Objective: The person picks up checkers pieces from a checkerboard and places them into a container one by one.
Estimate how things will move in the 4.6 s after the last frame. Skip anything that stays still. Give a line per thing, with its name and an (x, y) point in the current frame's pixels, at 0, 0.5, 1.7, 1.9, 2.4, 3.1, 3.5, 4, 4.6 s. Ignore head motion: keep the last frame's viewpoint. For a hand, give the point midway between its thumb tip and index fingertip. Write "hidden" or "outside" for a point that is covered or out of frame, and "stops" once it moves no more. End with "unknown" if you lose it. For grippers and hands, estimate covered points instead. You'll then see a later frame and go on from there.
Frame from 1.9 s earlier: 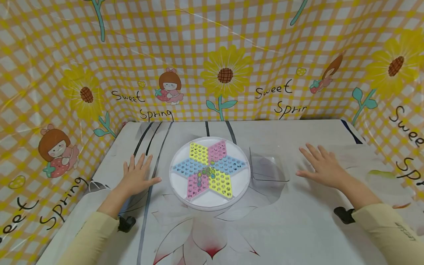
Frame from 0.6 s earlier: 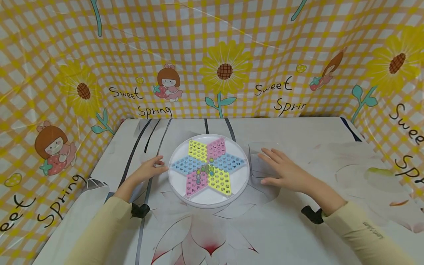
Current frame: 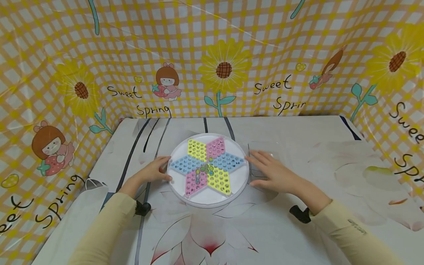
blue glass marble: (212, 169) (212, 169) (212, 169) (212, 169) (211, 169) (211, 168) (213, 167) (218, 160) (234, 144)
right hand: (258, 170) (243, 166) (222, 171) (221, 171) (220, 173) (221, 173) (222, 170) (229, 161) (244, 145)

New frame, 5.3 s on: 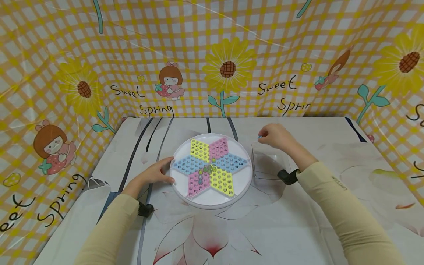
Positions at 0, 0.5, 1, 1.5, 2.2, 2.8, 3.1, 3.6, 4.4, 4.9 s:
blue glass marble: (260, 138) (271, 140) (279, 144) (281, 147) (256, 166) stops
right hand: (270, 138) (281, 140) (287, 144) (289, 146) (280, 143) (249, 152) (240, 154) (230, 159) (225, 169) (225, 169)

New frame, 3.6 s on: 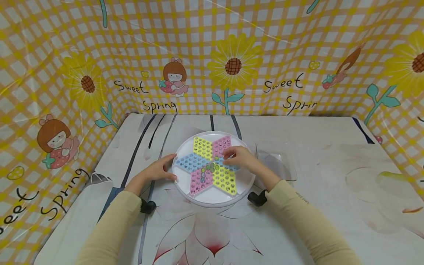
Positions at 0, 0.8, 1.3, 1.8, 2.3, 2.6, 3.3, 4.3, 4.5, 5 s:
yellow glass marble: (217, 164) (217, 164) (217, 163) (220, 161) (222, 156) (226, 151) (243, 137) (278, 132) (283, 134) (285, 140)
right hand: (234, 158) (228, 168) (228, 168) (231, 162) (234, 157) (237, 151) (253, 138) (287, 133) (291, 135) (297, 138)

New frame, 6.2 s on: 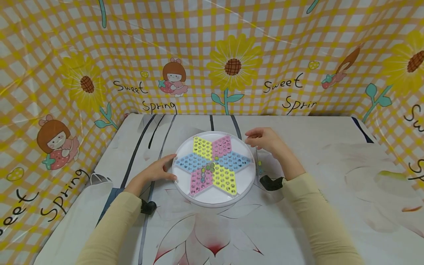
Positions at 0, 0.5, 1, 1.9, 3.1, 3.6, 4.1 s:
yellow glass marble: (217, 158) (217, 158) (217, 158) (215, 158) (218, 155) (224, 149) (233, 140)
right hand: (257, 138) (239, 146) (230, 153) (227, 158) (229, 158) (234, 150) (243, 142)

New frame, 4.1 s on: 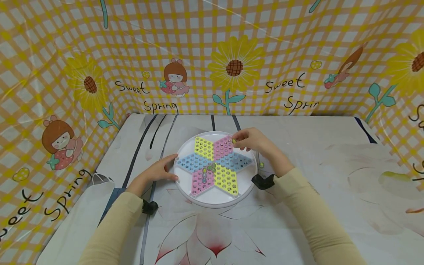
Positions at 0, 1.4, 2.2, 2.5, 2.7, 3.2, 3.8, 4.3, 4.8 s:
yellow glass marble: (234, 141) (280, 134) (289, 144) (263, 164) stops
right hand: (244, 142) (286, 133) (295, 142) (293, 140) (286, 138) (255, 143) (230, 154) (226, 163) (226, 165)

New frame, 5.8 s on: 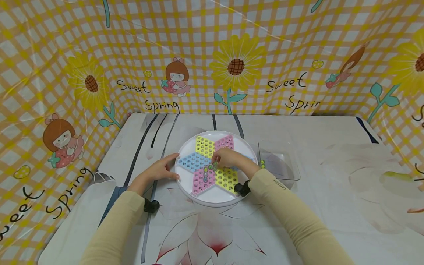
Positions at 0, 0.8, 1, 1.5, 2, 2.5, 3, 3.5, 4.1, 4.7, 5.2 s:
green glass marble: (216, 163) (218, 160) (221, 157) (232, 148) (249, 141) (266, 139) (284, 143) (287, 147) (267, 165) (267, 165) hidden
right hand: (227, 165) (229, 161) (232, 159) (243, 149) (259, 143) (275, 140) (292, 144) (295, 146) (292, 144) (267, 147) (243, 153)

